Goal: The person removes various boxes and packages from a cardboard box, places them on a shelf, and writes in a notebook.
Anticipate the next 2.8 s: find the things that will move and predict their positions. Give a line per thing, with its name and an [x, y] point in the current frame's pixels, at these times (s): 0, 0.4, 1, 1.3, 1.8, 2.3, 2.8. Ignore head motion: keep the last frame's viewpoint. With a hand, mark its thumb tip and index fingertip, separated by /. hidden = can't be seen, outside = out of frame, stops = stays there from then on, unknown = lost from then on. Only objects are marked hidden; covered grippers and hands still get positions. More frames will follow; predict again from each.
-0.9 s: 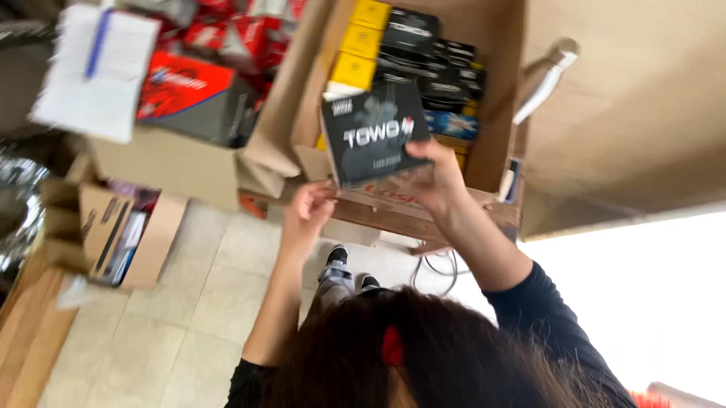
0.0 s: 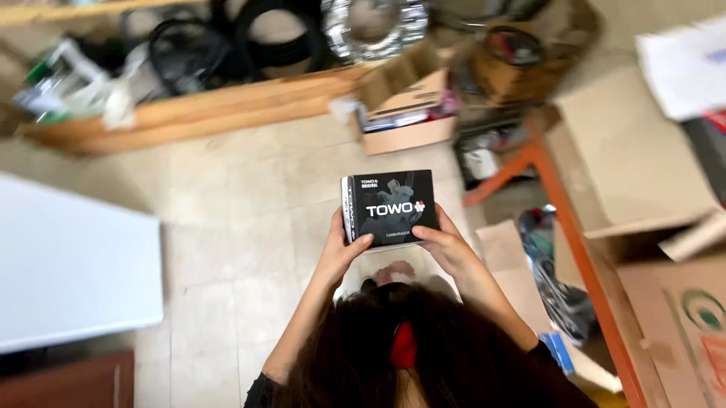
black TOWO carburetor box: [389, 209] [274, 198] [198, 58] [145, 35] [112, 5] outside outside
left hand: [373, 236]/[350, 202] [264, 215]/[246, 215] [185, 74]/[182, 88] [132, 43]/[129, 57] [90, 3]/[89, 7] outside outside
right hand: [414, 229]/[417, 202] [292, 204]/[295, 192] [202, 52]/[219, 45] [150, 29]/[166, 20] [115, 19]/[138, 11] outside outside

